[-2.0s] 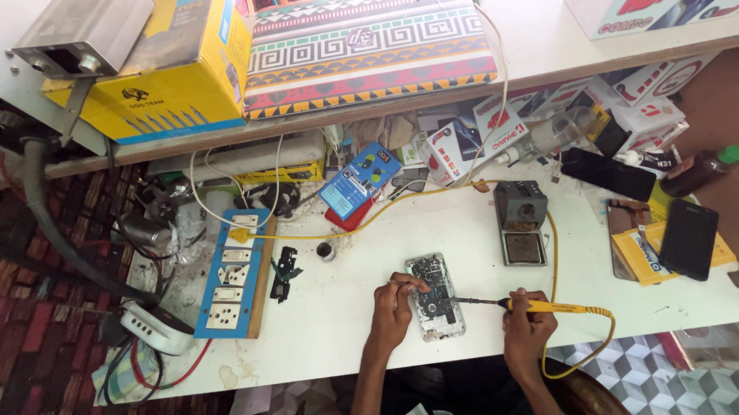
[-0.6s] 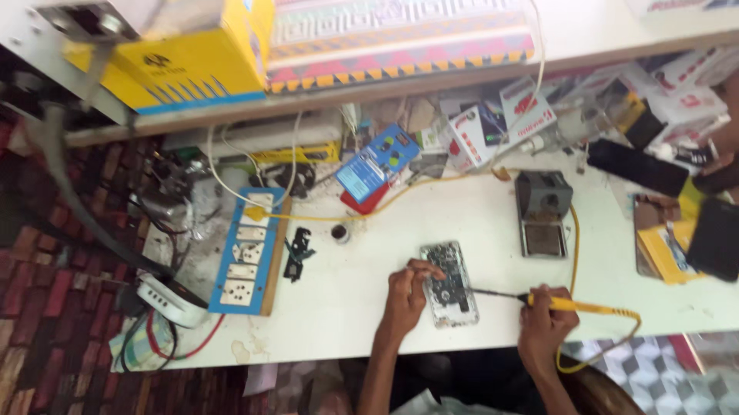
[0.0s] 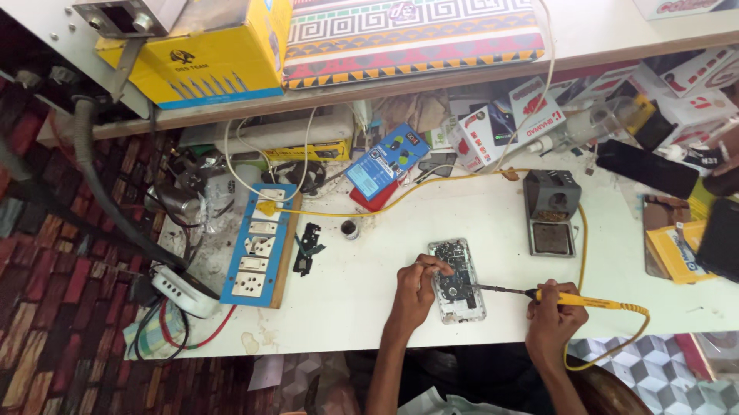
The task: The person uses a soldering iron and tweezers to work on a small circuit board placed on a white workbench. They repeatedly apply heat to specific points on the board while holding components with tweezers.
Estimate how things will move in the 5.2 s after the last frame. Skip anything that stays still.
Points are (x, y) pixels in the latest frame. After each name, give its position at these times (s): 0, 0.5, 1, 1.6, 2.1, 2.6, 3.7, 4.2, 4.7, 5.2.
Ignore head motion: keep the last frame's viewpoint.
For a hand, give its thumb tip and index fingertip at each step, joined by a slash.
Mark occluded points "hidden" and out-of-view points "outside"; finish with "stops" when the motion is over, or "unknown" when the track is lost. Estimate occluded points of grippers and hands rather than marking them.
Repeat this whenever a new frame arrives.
yellow soldering iron: (560, 297) (558, 300) (561, 304) (561, 302) (560, 306) (576, 303) (583, 303) (559, 297) (571, 301) (569, 293)
metal tweezers: (425, 265) (427, 265) (429, 267) (428, 268) (424, 268) (407, 269) (415, 279) (434, 294) (446, 238) (427, 253)
left hand: (428, 269)/(440, 271) (429, 268)/(439, 275) (430, 269)/(440, 276) (430, 268)/(441, 273) (429, 269)/(441, 271) (418, 267)/(423, 263) (423, 278)/(432, 278) (434, 291)/(443, 289) (452, 248)/(440, 237) (432, 279)/(400, 288)
right hand: (551, 282)/(541, 294) (549, 283)/(540, 297) (552, 287)/(542, 300) (554, 286)/(544, 299) (555, 289)/(544, 303) (591, 293)/(569, 291) (590, 287)/(581, 303) (559, 280)/(550, 291) (570, 284)/(561, 297) (570, 277)/(558, 287)

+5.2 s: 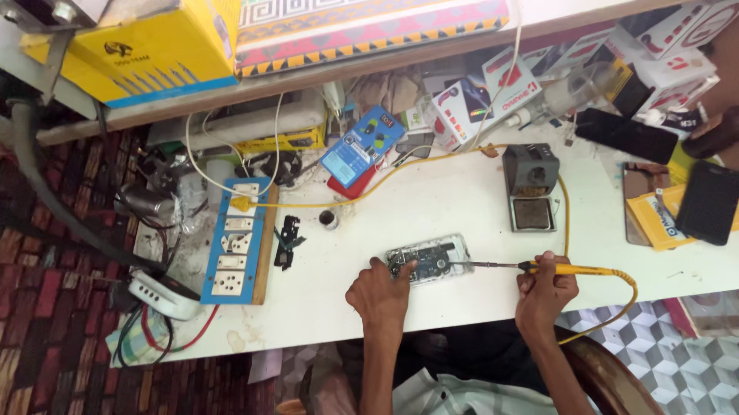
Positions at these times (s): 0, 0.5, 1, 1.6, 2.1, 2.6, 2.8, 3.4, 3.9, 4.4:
yellow soldering iron: (550, 269) (544, 270) (534, 265) (540, 264) (542, 268) (543, 273) stops
metal tweezers: (406, 237) (388, 254) (375, 264) (381, 254) (379, 251) (401, 249) (390, 252) (390, 248) (395, 253) (389, 248)
left hand: (413, 263)/(382, 274) (415, 266)/(376, 259) (375, 254)/(388, 257) (374, 249)/(391, 252) (373, 247)/(380, 247) (401, 248)/(414, 250) (392, 251)/(405, 253) (392, 246)/(403, 249) (399, 251)/(409, 254) (397, 247)/(402, 248)
right hand: (551, 252)/(540, 263) (542, 254)/(534, 265) (531, 251)/(523, 259) (535, 251)/(529, 261) (537, 256)/(532, 266) (539, 258)/(534, 267) (538, 259)/(535, 269) (539, 260)/(538, 269) (541, 261)/(540, 271) (544, 262)/(541, 273)

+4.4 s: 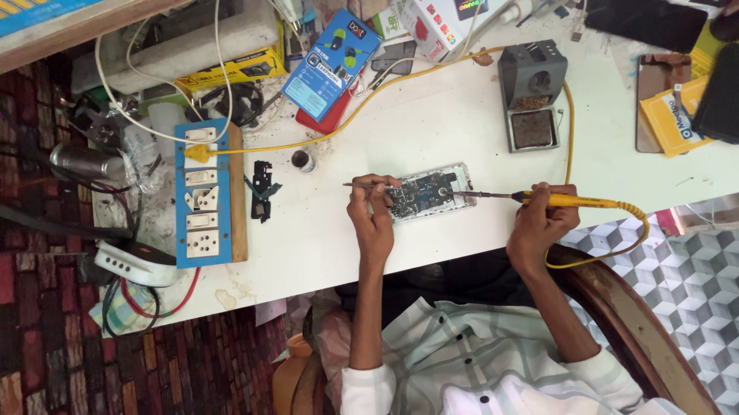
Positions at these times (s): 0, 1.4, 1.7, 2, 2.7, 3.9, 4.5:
yellow soldering iron: (546, 198) (553, 196) (552, 196) (549, 194) (544, 195) (547, 196) (530, 195)
metal tweezers: (371, 184) (385, 192) stops
right hand: (543, 184)/(539, 196) (550, 180)/(544, 196) (548, 179)/(543, 192) (543, 179)/(538, 192) (540, 177)/(531, 190) (547, 178)/(539, 188) (526, 180)/(522, 192)

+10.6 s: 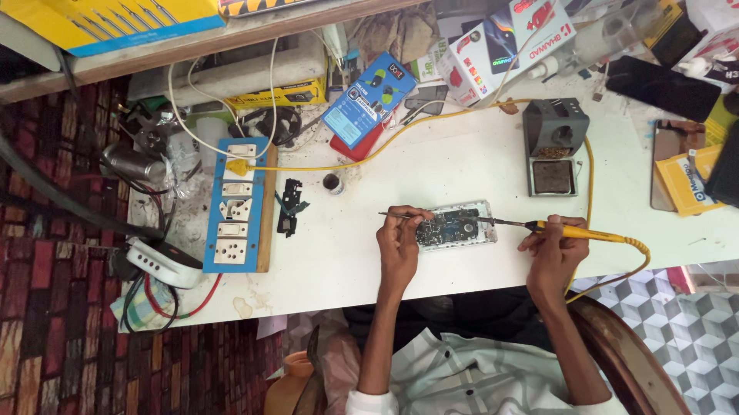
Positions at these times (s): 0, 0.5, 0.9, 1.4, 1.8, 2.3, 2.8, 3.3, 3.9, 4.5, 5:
yellow soldering iron: (558, 231) (560, 234) (558, 232) (566, 237) (560, 235) (560, 237) (566, 237) (576, 227) (565, 226) (560, 226) (558, 224)
right hand: (554, 216)/(552, 225) (555, 221)/(556, 228) (553, 219)/(551, 227) (563, 222)/(562, 232) (557, 223)/(556, 233) (557, 223)/(556, 233) (562, 222)/(559, 230) (578, 211)/(569, 223) (563, 210)/(561, 218) (554, 210)/(553, 219) (552, 210)/(552, 220)

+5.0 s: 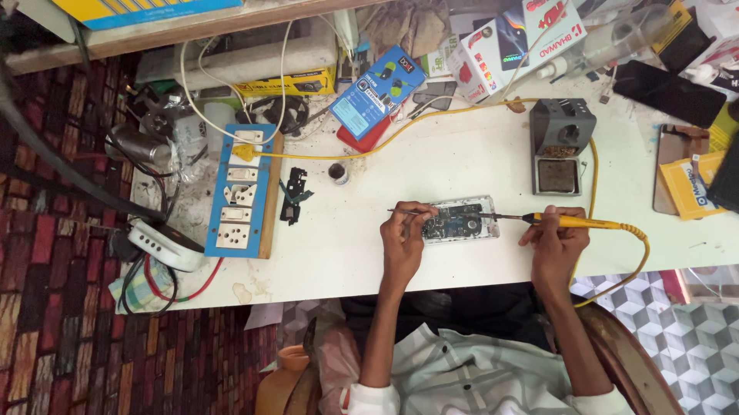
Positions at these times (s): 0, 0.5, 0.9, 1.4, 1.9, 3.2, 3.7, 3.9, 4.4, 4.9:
yellow soldering iron: (557, 220) (558, 223) (559, 222) (560, 223) (563, 224) (575, 226) (567, 225) stops
right hand: (551, 207)/(551, 217) (552, 208)/(552, 218) (554, 208)/(556, 219) (556, 209)/(557, 221) (558, 210)/(557, 221) (569, 212)/(562, 222) stops

